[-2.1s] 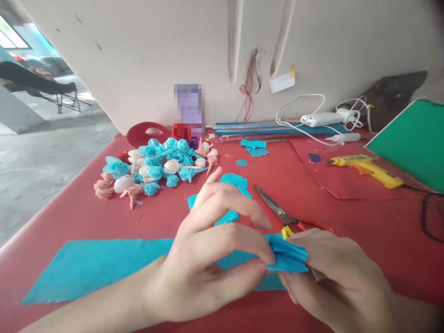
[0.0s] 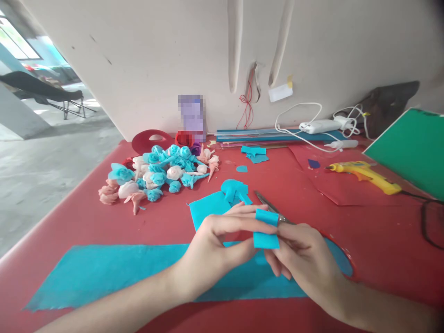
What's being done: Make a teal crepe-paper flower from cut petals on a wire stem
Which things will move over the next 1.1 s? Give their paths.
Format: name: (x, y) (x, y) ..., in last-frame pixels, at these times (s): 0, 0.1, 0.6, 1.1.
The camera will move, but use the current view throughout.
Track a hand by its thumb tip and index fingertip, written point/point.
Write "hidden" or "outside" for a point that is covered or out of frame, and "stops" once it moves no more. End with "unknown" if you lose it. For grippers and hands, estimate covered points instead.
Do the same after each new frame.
left hand: (260, 241)/(282, 234) (260, 242)/(282, 237) (255, 242)/(287, 245) (249, 235)/(277, 236)
right hand: (266, 239)/(282, 270) (265, 241)/(280, 272) (262, 243)/(272, 277) (261, 244)/(262, 269)

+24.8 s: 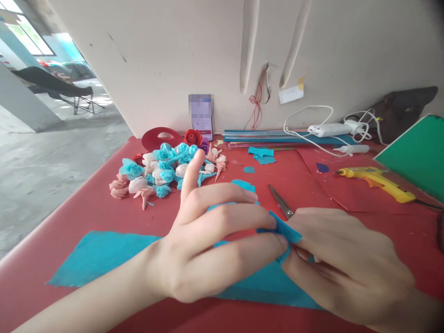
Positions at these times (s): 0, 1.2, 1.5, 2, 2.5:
folded teal crepe-paper piece: (284, 233) (275, 223) (274, 219) (275, 232) (271, 228)
right hand: (288, 239)/(293, 262) (267, 242)/(283, 267) (267, 233)/(287, 260) (275, 232)/(288, 271) (272, 232)/(279, 268)

